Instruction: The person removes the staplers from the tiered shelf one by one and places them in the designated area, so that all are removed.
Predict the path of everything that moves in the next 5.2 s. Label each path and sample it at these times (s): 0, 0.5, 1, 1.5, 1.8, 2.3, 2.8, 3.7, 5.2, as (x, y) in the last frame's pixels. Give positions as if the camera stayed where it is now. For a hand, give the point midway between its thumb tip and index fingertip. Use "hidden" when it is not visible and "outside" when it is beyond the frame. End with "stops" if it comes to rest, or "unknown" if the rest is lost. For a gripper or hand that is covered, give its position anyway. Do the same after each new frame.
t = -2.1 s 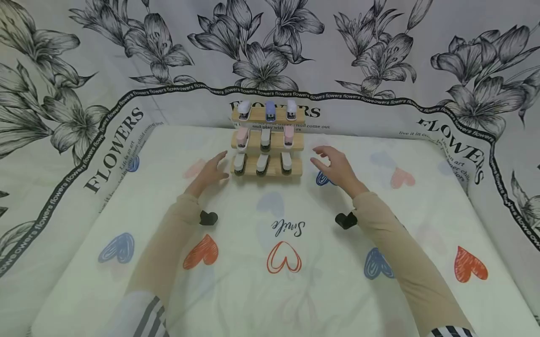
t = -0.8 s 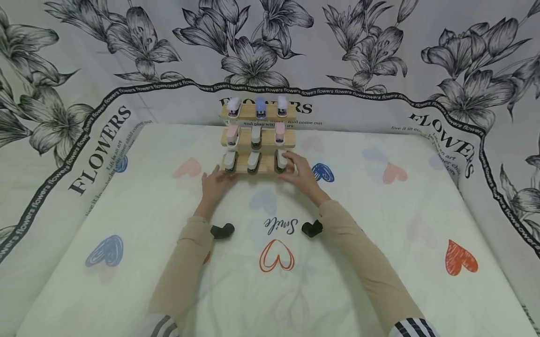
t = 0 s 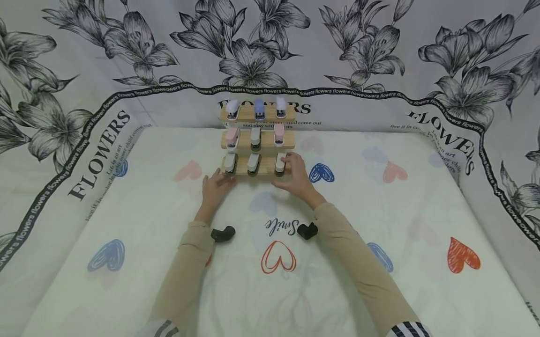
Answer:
white and black mini stapler: (280, 164) (282, 163) (286, 165) (290, 166) (300, 165) (310, 167) (311, 170) stops
right hand: (271, 169) (276, 164) (281, 164) (287, 162) (294, 163) (307, 165) stops

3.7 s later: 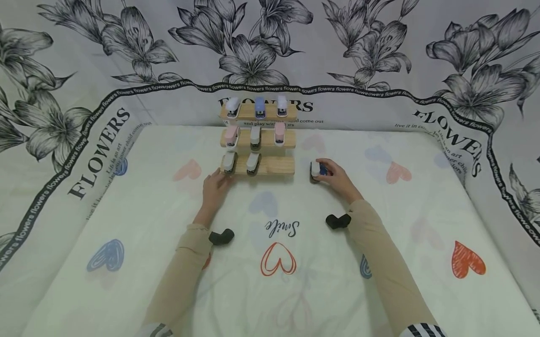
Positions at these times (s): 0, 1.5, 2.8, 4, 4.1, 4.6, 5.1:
right hand: (310, 167) (311, 168) (316, 158) (259, 165) (257, 162) (248, 160) (247, 160)

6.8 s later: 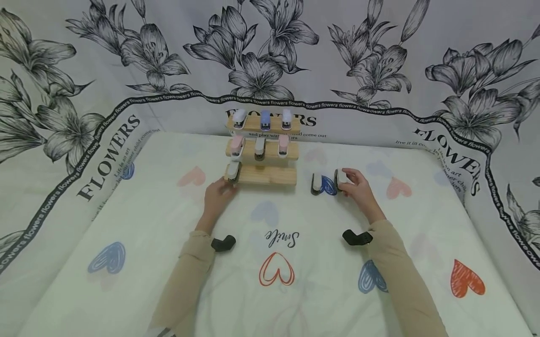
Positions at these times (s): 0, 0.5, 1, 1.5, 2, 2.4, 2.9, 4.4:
right hand: (336, 176) (329, 182) (330, 182) (331, 182) (342, 173) (313, 173) (269, 180) (229, 168)

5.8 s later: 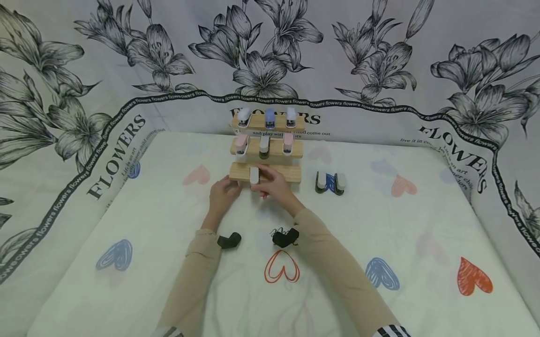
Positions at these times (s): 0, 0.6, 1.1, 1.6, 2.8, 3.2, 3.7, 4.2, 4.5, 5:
white and black mini stapler: (254, 176) (276, 180) (297, 178) (312, 176) (359, 180) (361, 184) (360, 187) stops
right hand: (248, 175) (269, 179) (289, 177) (306, 175) (354, 177) (356, 181) (355, 183) (355, 184) (358, 174) (330, 154)

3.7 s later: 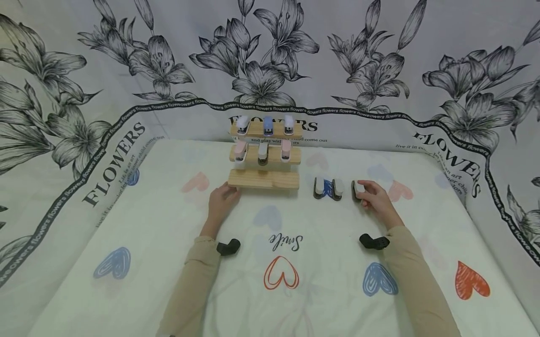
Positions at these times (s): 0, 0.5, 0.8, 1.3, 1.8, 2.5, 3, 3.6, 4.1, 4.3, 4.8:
right hand: (353, 188) (353, 189) (355, 179) (327, 159) (295, 152) (282, 149) (279, 150) (280, 155) stops

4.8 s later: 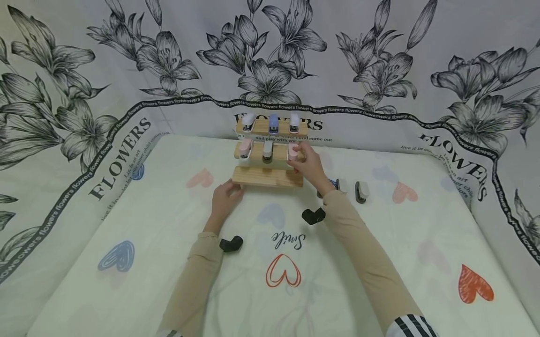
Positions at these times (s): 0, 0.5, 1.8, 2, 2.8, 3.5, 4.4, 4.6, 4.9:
pink mini stapler: (293, 153) (293, 158) (318, 205) (319, 208) (322, 210) (323, 210) (321, 206) hidden hidden
right hand: (285, 156) (288, 154) (312, 203) (314, 208) (316, 212) (317, 212) (285, 156) (274, 151) (266, 148)

